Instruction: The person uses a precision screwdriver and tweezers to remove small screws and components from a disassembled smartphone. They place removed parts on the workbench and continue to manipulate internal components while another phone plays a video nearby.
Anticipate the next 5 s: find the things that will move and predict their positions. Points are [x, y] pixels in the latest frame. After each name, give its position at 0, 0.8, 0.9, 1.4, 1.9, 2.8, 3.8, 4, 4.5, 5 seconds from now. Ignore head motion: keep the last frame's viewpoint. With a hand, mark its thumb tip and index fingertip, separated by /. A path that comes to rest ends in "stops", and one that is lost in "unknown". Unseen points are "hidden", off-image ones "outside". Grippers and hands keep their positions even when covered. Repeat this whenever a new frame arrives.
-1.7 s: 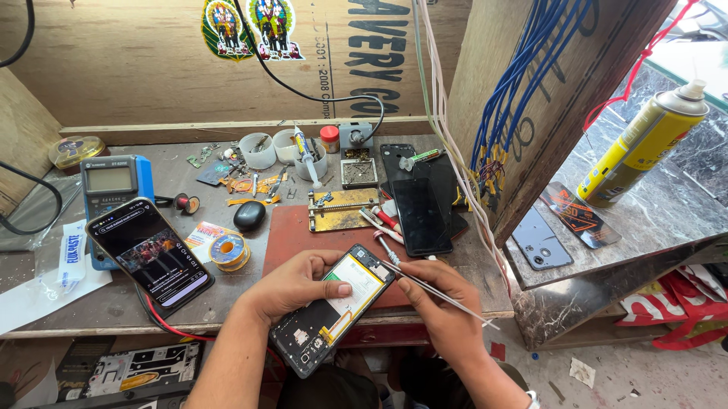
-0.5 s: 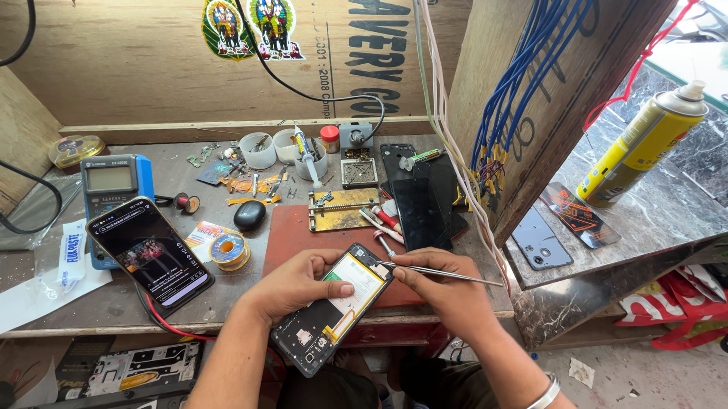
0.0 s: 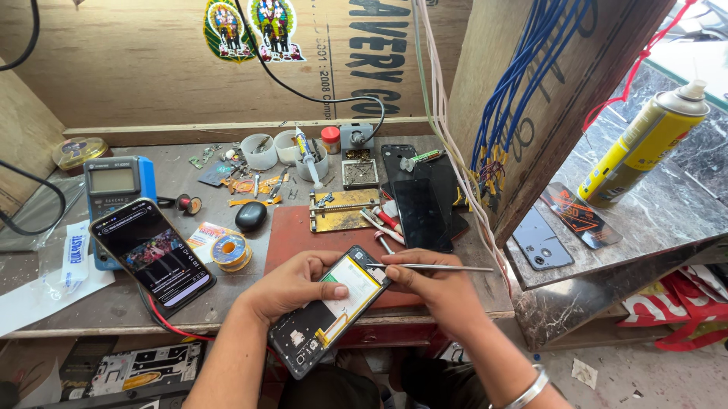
opened smartphone with exposed battery: [330, 311] [332, 314] [331, 315] [329, 315] [329, 312] [328, 310] [328, 309] [329, 308] [341, 322] [328, 292]
long metal tweezers: [432, 267] [439, 265] [443, 260] [425, 251] [417, 246] [415, 248] [420, 248] [465, 255] [616, 250] [640, 278]
left hand: [347, 292]/[363, 270] [350, 299]/[367, 272] [351, 299]/[365, 271] [343, 298]/[363, 264] [345, 296]/[364, 263] [344, 292]/[363, 261] [344, 289]/[360, 259] [344, 289]/[360, 261] [360, 304]/[378, 281] [345, 344]/[351, 259]
right hand: [393, 270]/[386, 259] [408, 247]/[389, 249] [414, 244]/[398, 242] [395, 260]/[389, 251] [387, 258]/[382, 250] [390, 251]/[385, 248] [385, 253]/[382, 245] [429, 256]/[424, 246] [573, 246]/[578, 237] [589, 261]/[589, 252]

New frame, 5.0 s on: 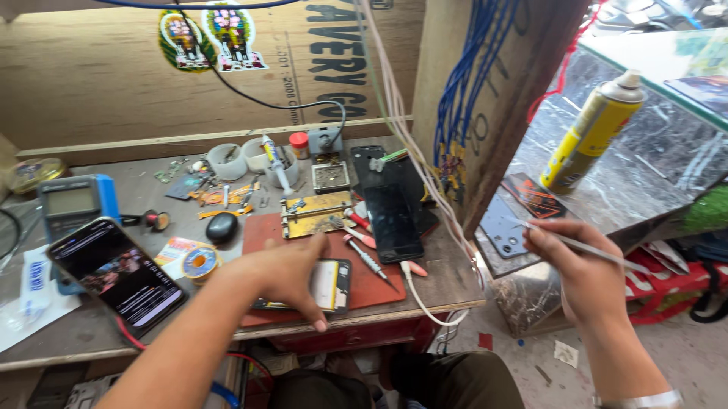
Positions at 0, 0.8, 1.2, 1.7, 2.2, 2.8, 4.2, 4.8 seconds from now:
opened smartphone with exposed battery: [300, 285] [306, 275] [299, 270] [298, 273] [295, 270] stops
long metal tweezers: [582, 247] [406, 304] [395, 297] [387, 296] [372, 327] [386, 317] [383, 308] [379, 311]
left hand: [318, 332]/[322, 253] [359, 325]/[338, 276] [352, 310]/[335, 279] [346, 311]/[334, 286] [338, 308]/[328, 286] stops
right hand: [539, 235]/[539, 227] [376, 300]/[378, 286] [364, 290]/[363, 280] [356, 290]/[356, 282] [345, 306]/[347, 295] [353, 301]/[359, 286] [351, 296]/[352, 288] [348, 296]/[349, 288]

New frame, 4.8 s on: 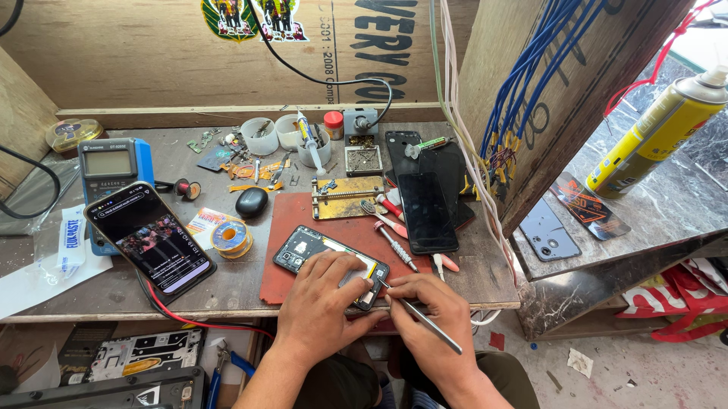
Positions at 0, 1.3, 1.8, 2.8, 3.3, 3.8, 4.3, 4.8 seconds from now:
long metal tweezers: [424, 319] [425, 314] [415, 335] [602, 236] [629, 293] [444, 298] [431, 276] [412, 330]
left hand: [377, 314]/[365, 288] [379, 314]/[364, 287] [382, 315]/[369, 290] [391, 319]/[373, 291] [393, 312]/[373, 286] [385, 308]/[377, 283] [377, 308]/[368, 285] [376, 306]/[369, 285]
right hand: [391, 300]/[393, 291] [397, 300]/[396, 293] [393, 313]/[396, 304] [565, 229]/[569, 220] [569, 266]/[580, 251] [405, 287]/[410, 275] [397, 276]/[398, 270] [386, 302]/[389, 293]

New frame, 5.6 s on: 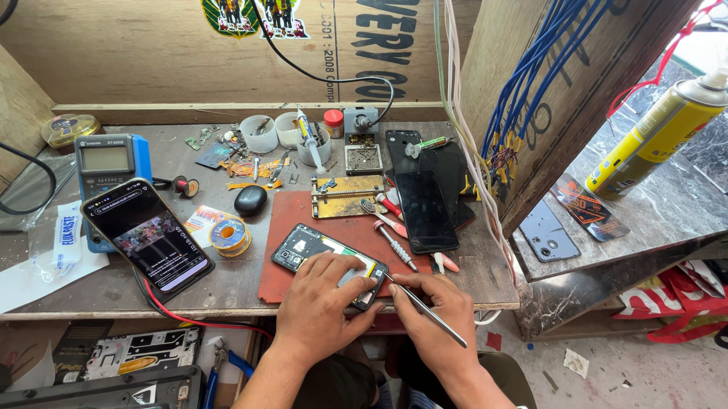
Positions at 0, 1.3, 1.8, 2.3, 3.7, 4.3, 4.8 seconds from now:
long metal tweezers: [425, 309] [415, 336] [415, 327] [408, 337] [619, 263] [429, 324] [423, 314]
right hand: [397, 289]/[400, 279] [388, 303]/[392, 293] [387, 296]/[391, 285] [383, 302]/[385, 289] [577, 248]/[585, 237] [389, 308]/[387, 295] [382, 302]/[378, 288]

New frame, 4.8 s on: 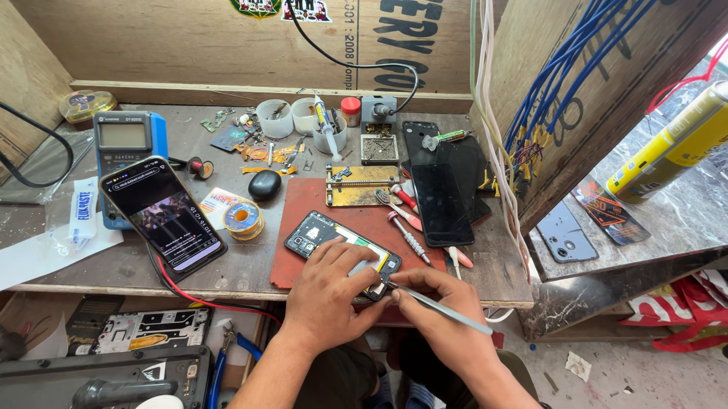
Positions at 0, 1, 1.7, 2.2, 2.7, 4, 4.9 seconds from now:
long metal tweezers: [440, 308] [441, 331] [421, 335] [416, 346] [431, 339] [465, 342] [638, 224]
left hand: [385, 301]/[376, 279] [386, 303]/[374, 282] [381, 301]/[373, 280] [385, 306]/[376, 283] [387, 304]/[374, 286] [391, 304]/[378, 283] [396, 310]/[385, 277]
right hand: [399, 294]/[396, 280] [403, 304]/[409, 298] [391, 304]/[401, 300] [391, 309]/[399, 309] [397, 305]/[406, 302] [426, 301]/[431, 303] [590, 222]/[589, 217]

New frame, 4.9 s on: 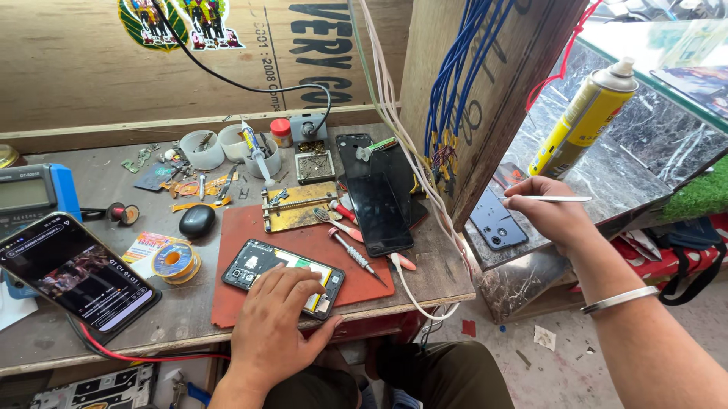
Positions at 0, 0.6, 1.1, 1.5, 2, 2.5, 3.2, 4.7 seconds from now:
opened smartphone with exposed battery: [284, 279] [280, 278] [288, 292] [283, 295] [284, 302] [301, 289] [279, 282] [274, 277]
long metal tweezers: [546, 199] [589, 194] [554, 346] [509, 364] [448, 317] [456, 262] [440, 262] [440, 262]
silver precision screwdriver with red cap: [356, 257] [356, 257] [356, 257] [356, 257] [356, 257] [356, 257] [354, 250] [325, 243]
left hand: [335, 318]/[319, 287] [331, 314]/[315, 287] [307, 347]/[311, 317] [326, 337]/[241, 304] [317, 342]/[247, 269] [272, 344]/[285, 249] [260, 318]/[265, 235] [298, 303]/[289, 292]
right hand: [508, 202]/[507, 199] [562, 174]/[530, 175] [516, 322]/[479, 308] [472, 368]/[438, 342] [457, 335]/[447, 320] [450, 264]/[450, 253] [349, 263]/[345, 243] [296, 267]/[306, 230]

